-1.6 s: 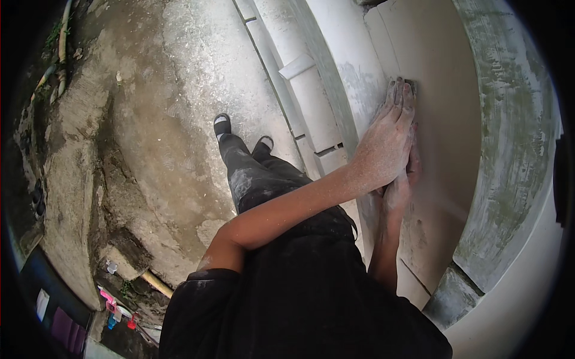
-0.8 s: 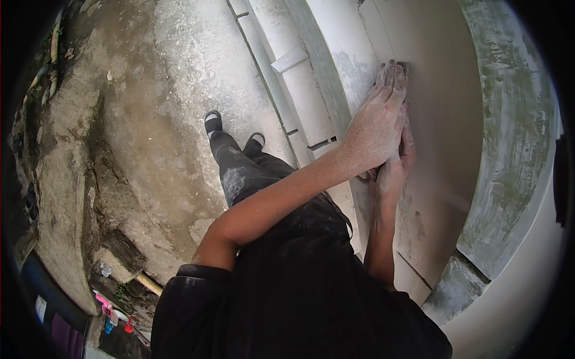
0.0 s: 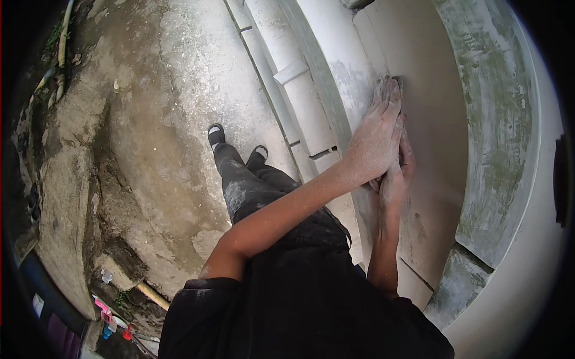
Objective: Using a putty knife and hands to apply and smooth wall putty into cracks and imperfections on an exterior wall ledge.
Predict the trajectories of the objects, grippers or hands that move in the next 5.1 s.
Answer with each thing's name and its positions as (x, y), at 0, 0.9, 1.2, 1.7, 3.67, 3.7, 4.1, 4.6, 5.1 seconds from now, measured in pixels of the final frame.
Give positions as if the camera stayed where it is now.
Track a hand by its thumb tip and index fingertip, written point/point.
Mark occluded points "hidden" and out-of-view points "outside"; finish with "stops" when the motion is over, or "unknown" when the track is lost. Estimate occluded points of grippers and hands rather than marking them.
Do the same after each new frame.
narrow putty knife with black handle: (390, 131) (385, 104) (385, 116) (386, 104) (405, 132) (406, 134) (397, 128) (387, 126) (387, 124)
left hand: (396, 110)/(392, 89) (389, 94)/(387, 76) (388, 88)/(385, 67) (390, 86)/(386, 65) (377, 84)/(378, 69) (376, 86)/(379, 71) (363, 129)/(376, 96) (382, 138)/(393, 99) (377, 136)/(388, 106)
right hand: (388, 141)/(392, 123) (380, 122)/(385, 107) (380, 116)/(388, 98) (378, 109)/(380, 93) (390, 144)/(401, 123) (391, 146)/(402, 125) (397, 139)/(399, 120) (382, 135)/(389, 117) (382, 134)/(388, 115)

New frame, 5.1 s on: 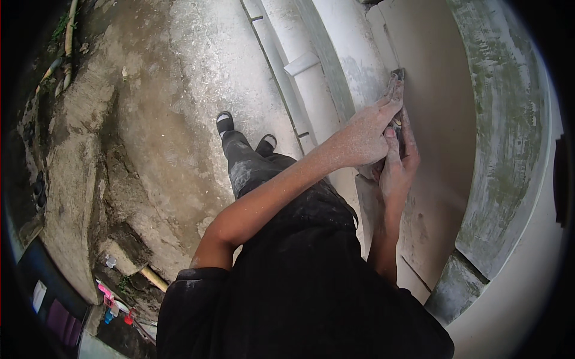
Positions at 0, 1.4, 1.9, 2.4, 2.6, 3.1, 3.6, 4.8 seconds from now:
narrow putty knife with black handle: (394, 121) (402, 116) (400, 114) (401, 114) (402, 93) (394, 81) (389, 89) (400, 135)
left hand: (384, 133)/(397, 103) (390, 128)/(406, 99) (390, 127)/(405, 95) (391, 117)/(404, 87) (389, 103)/(401, 74) (388, 93)/(397, 59) (379, 103)/(389, 67) (385, 142)/(401, 105)
right hand: (390, 131)/(396, 113) (391, 125)/(403, 109) (392, 119)/(402, 104) (390, 117)/(401, 101) (394, 100)/(403, 83) (389, 89)/(396, 74) (384, 100)/(391, 85) (393, 148)/(402, 124)

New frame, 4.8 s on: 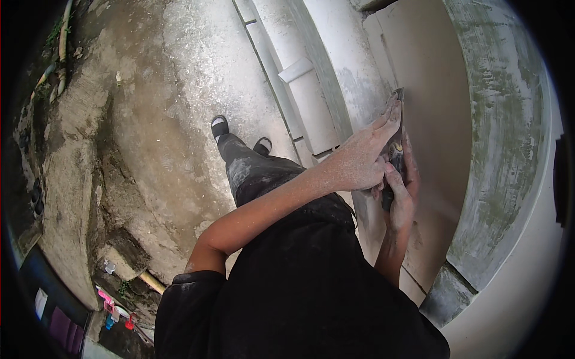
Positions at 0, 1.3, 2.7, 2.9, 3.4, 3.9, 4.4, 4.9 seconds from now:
narrow putty knife with black handle: (396, 145) (395, 131) (391, 107) (389, 92) (385, 87) (385, 123) (394, 132) (392, 138)
left hand: (381, 153)/(398, 116) (382, 141)/(401, 111) (380, 116)/(397, 80) (376, 110)/(389, 78) (372, 98)/(387, 69) (373, 126)/(385, 84) (386, 143)/(398, 109) (387, 147)/(399, 113)
right hand: (390, 160)/(399, 134) (384, 138)/(396, 119) (381, 118)/(391, 99) (380, 106)/(390, 88) (375, 99)/(385, 82) (379, 131)/(386, 109) (387, 141)/(394, 123) (386, 144)/(394, 126)

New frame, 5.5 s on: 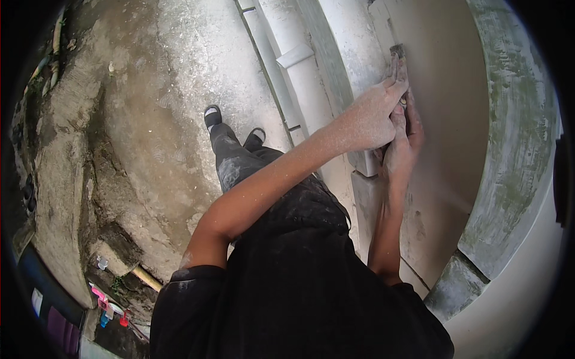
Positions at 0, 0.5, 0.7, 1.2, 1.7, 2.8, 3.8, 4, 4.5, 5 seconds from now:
narrow putty knife with black handle: (402, 101) (399, 86) (400, 94) (393, 75) (397, 66) (399, 114) (404, 100) (404, 105) (401, 103) (398, 99)
left hand: (390, 114)/(400, 90) (390, 103)/(399, 75) (392, 104)/(404, 73) (383, 82)/(391, 63) (381, 79)/(393, 52) (392, 121)/(399, 98) (399, 116)/(401, 94) (397, 109)/(403, 89) (394, 111)/(393, 97) (390, 110)/(393, 92)
right hand: (396, 109)/(401, 95) (395, 94)/(398, 82) (392, 93)/(396, 80) (386, 77)/(392, 65) (392, 74)/(393, 59) (392, 117)/(397, 103) (400, 106)/(408, 90) (398, 102)/(404, 89) (398, 107)/(401, 88) (393, 109)/(403, 91)

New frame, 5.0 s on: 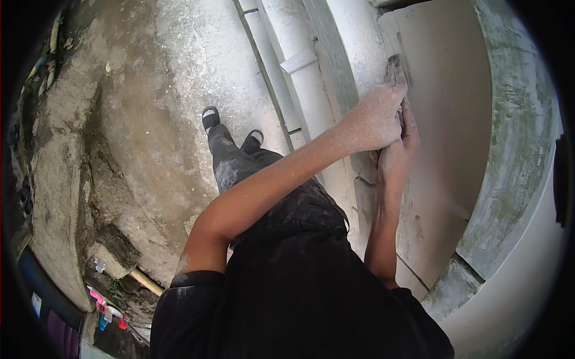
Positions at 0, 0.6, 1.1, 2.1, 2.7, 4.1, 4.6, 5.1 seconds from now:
narrow putty knife with black handle: (399, 108) (396, 97) (395, 86) (394, 96) (394, 116) (400, 101) (396, 84) (395, 77)
left hand: (392, 119)/(394, 102) (390, 109)/(394, 92) (388, 104)/(391, 86) (396, 108)/(391, 79) (385, 129)/(393, 95) (384, 113)/(398, 87) (382, 104)/(394, 82) (384, 93)/(391, 70)
right hand: (394, 117)/(403, 99) (390, 108)/(393, 95) (392, 107)/(399, 85) (396, 105)/(403, 85) (381, 131)/(391, 111) (388, 118)/(399, 99) (387, 105)/(395, 86) (389, 96)/(397, 79)

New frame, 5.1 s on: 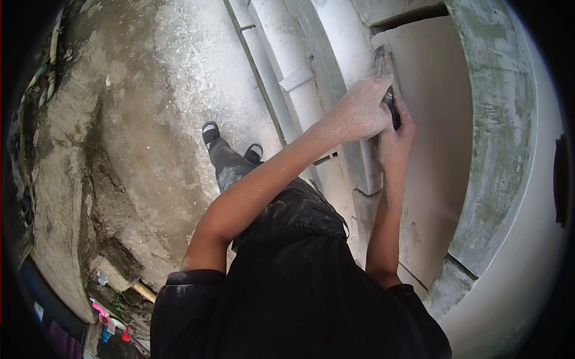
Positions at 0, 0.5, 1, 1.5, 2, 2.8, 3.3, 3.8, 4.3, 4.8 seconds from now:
narrow putty knife with black handle: (388, 92) (418, 161) (409, 182) (402, 201) (395, 219) (386, 170) (382, 131) (379, 120) (377, 116) (374, 115)
left hand: (378, 109)/(384, 85) (402, 111)/(400, 90) (354, 59)/(342, 26) (376, 178)/(382, 151) (381, 185)/(383, 153) (358, 168)/(371, 136) (374, 141)/(387, 103) (369, 131)/(379, 107) (369, 121)/(379, 98) (364, 125)/(371, 93)
right hand: (383, 111)/(390, 94) (402, 177)/(419, 160) (399, 188)/(415, 172) (390, 210)/(402, 194) (381, 227)/(397, 213) (379, 188)/(390, 167) (371, 148)/(387, 131) (365, 142)/(383, 121) (367, 136)/(388, 112) (362, 133)/(381, 108)

